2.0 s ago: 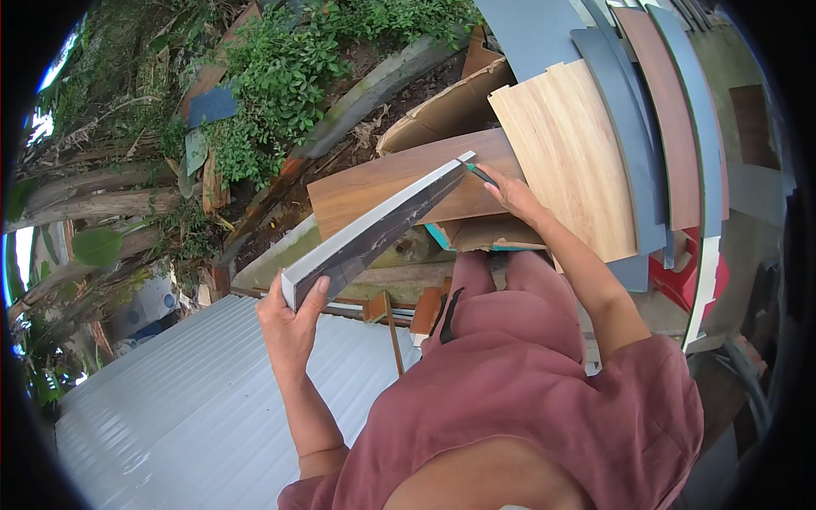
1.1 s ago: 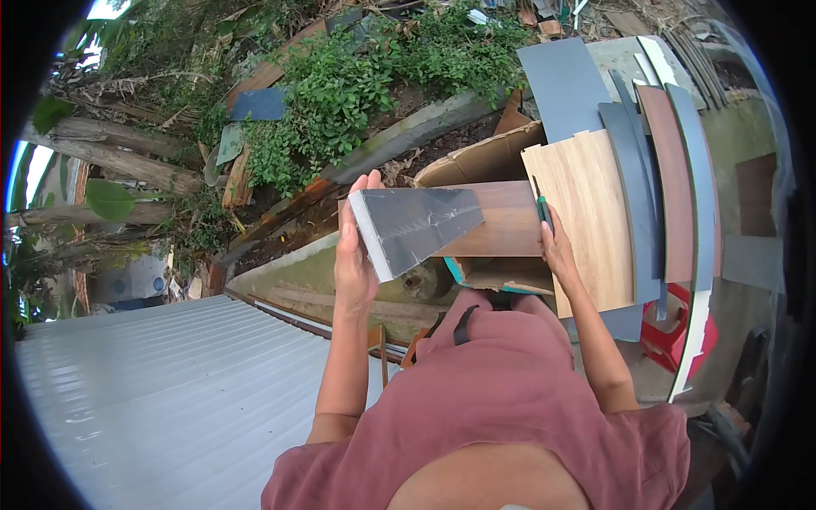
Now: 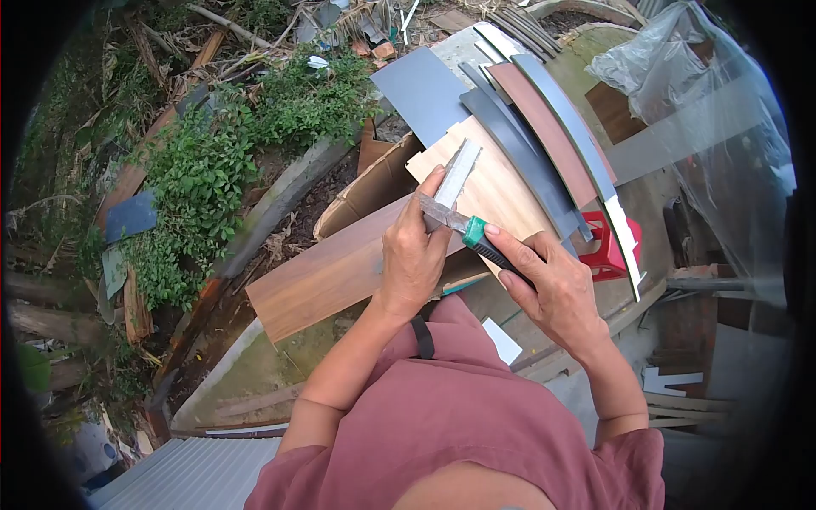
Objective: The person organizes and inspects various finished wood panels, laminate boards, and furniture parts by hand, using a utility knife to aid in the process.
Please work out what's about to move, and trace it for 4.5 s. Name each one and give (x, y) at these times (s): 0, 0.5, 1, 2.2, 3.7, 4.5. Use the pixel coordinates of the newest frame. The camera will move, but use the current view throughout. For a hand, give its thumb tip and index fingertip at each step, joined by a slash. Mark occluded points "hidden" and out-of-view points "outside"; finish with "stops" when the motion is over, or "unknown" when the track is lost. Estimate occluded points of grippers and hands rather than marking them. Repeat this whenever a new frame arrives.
green and black utility knife: (479, 237) (503, 183) (367, 254) (402, 243) (451, 263) (591, 257)
long dark gray laminate board: (451, 189) (404, 218) (326, 256) (338, 248) (327, 290) (530, 179)
left hand: (445, 218)/(437, 167) (400, 242)/(385, 200) (318, 274)/(300, 246) (294, 259)/(273, 238) (231, 344)/(228, 332) (499, 116)/(492, 126)
right hand: (503, 280)/(489, 231) (522, 204)/(515, 174) (398, 283)/(381, 239) (410, 250)/(404, 238) (455, 275)/(451, 270) (584, 255)/(583, 254)

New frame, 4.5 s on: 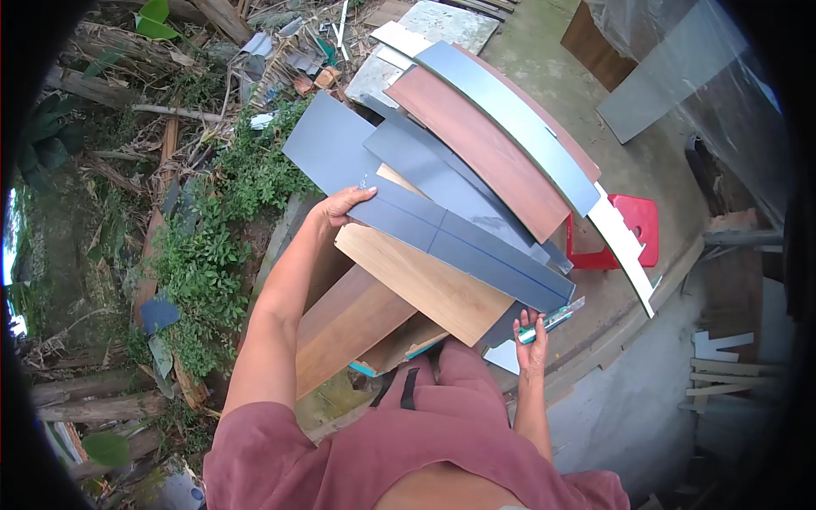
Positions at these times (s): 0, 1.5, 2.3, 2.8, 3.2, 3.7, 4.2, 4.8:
green and black utility knife: (551, 320) (326, 358) (308, 392) (320, 393) (313, 398) (314, 390) (327, 355) (337, 349)
long dark gray laminate board: (453, 240) (465, 202) stops
narrow brown wood strip with green edges: (322, 471) (322, 471) (322, 471) (337, 447) (318, 456) (259, 432) (290, 348) (294, 348)
left hand: (375, 188)/(382, 194) (414, 439)/(422, 442) (414, 435)/(419, 439) (416, 422)/(422, 426) (394, 429)/(397, 430) (285, 447)/(284, 442) (319, 357)/(314, 348) (318, 360)/(312, 354)
right hand: (540, 319)/(541, 316) (332, 371)/(339, 361) (313, 401)/(323, 391) (326, 402)/(334, 393) (322, 411)/(327, 399) (325, 404)/(317, 385) (351, 368)/(330, 346) (362, 355)/(335, 341)

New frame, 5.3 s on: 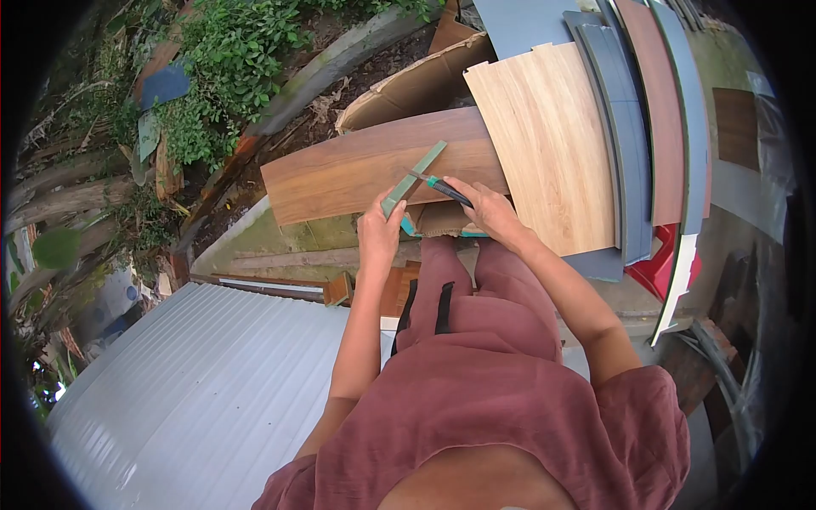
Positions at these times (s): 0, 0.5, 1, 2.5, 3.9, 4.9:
green and black utility knife: (439, 185) (448, 167) (459, 158) (435, 180) (390, 190) (399, 251)
narrow brown wood strip with green edges: (413, 178) (412, 178) (411, 181) (397, 174) (359, 160) (351, 172)
left hand: (402, 204)/(392, 190) (398, 203)/(390, 192) (398, 204)/(392, 194) (381, 177)/(378, 178) (351, 183)/(342, 168) (326, 135)/(344, 144)
right hand: (471, 205)/(454, 175) (475, 185)/(461, 158) (482, 178)/(472, 153) (446, 203)/(446, 176) (424, 225)/(402, 187) (433, 277)/(409, 244)

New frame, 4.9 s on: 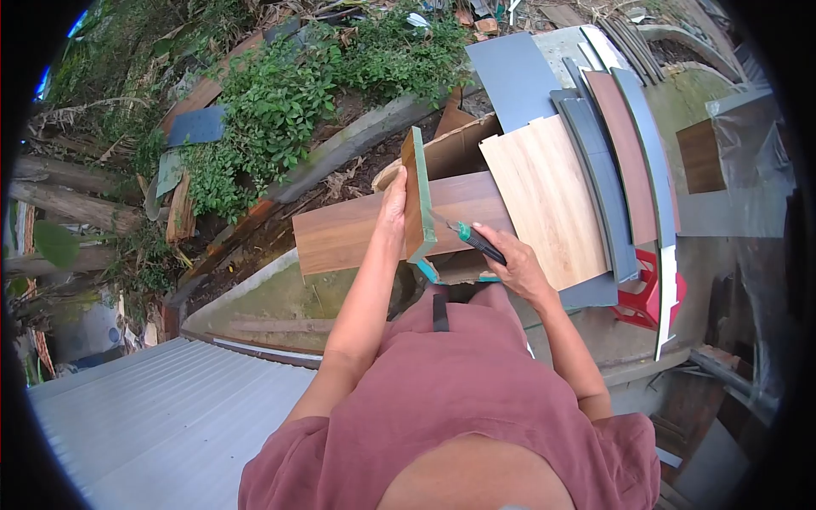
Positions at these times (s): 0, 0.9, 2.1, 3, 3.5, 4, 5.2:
green and black utility knife: (468, 235) (618, 218) (462, 217) (436, 195) (451, 199) (515, 231) (501, 209)
narrow brown wood strip with green edges: (417, 195) (553, 210) (612, 177) stops
square brown wood-grain panel: (411, 352) (411, 352) (411, 352) (433, 352) (407, 337) (376, 263) (442, 207)
left hand: (401, 165)/(412, 174) (562, 176)/(560, 178) (395, 341)/(399, 339) (423, 363)/(425, 371) (411, 343)/(417, 352) (364, 288)/(362, 270) (457, 204)/(458, 193)
right hand: (490, 257)/(478, 225) (610, 234)/(618, 223) (461, 235)/(467, 221) (456, 212)/(434, 199) (450, 213)/(457, 201) (514, 247)/(519, 234) (508, 228)/(508, 211)

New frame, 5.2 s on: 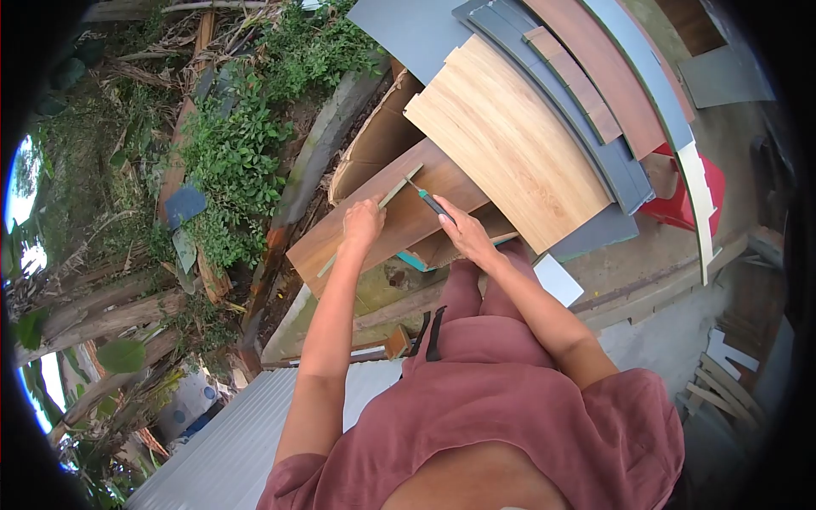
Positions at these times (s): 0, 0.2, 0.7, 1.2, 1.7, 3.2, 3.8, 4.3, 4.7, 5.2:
green and black utility knife: (427, 199) (435, 189) (440, 180) (458, 191) (385, 192) (440, 192) (451, 216) (429, 240) (442, 203) (452, 199)
square brown wood-grain panel: (380, 210) (380, 210) (380, 206) (337, 220) (340, 231) (370, 204) (381, 230) (382, 220) (381, 217) (377, 232)
left hand: (382, 210)/(381, 196) (381, 208)/(379, 194) (379, 206)/(376, 193) (320, 231)/(321, 222) (315, 263)/(312, 253) (351, 205)/(346, 200) (334, 260)/(339, 257) (326, 250)/(335, 249) (322, 248)/(330, 248) (326, 251)/(337, 250)
right hand: (443, 217)/(438, 195) (446, 203)/(443, 187) (448, 191)/(450, 177) (452, 211)/(461, 197) (384, 217)/(394, 191) (453, 210)/(449, 187) (453, 237)/(457, 211) (436, 258)/(435, 231) (446, 219)/(449, 195) (461, 218)/(461, 195)

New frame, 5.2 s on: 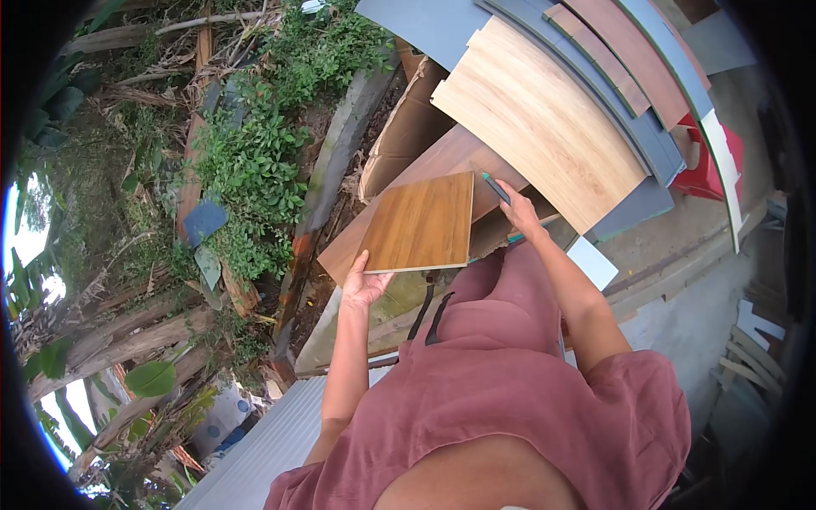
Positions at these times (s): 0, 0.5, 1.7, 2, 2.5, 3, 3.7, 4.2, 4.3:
green and black utility knife: (492, 185) (480, 168) (476, 171) (543, 158) (695, 126) (626, 97) (377, 298) (374, 278) (374, 266)
square brown wood-grain panel: (421, 224) (392, 200) (394, 190) (404, 171) (562, 10) (558, 28) (558, 28) hidden hidden
left hand: (368, 250)/(379, 248) (364, 255)/(359, 239) (357, 242)/(354, 232) (340, 221)/(342, 204) (542, 41)/(554, 41) (581, 123)/(584, 126) (490, 365)/(493, 365) (485, 349)/(490, 354) (485, 343)/(490, 349)
right hand: (503, 203)/(500, 180) (490, 192)/(489, 167) (490, 188)/(485, 167) (540, 182)/(544, 167) (683, 131)/(680, 122) (616, 105)/(614, 90) (387, 313)/(390, 294) (382, 291)/(388, 270) (378, 279)/(384, 254)

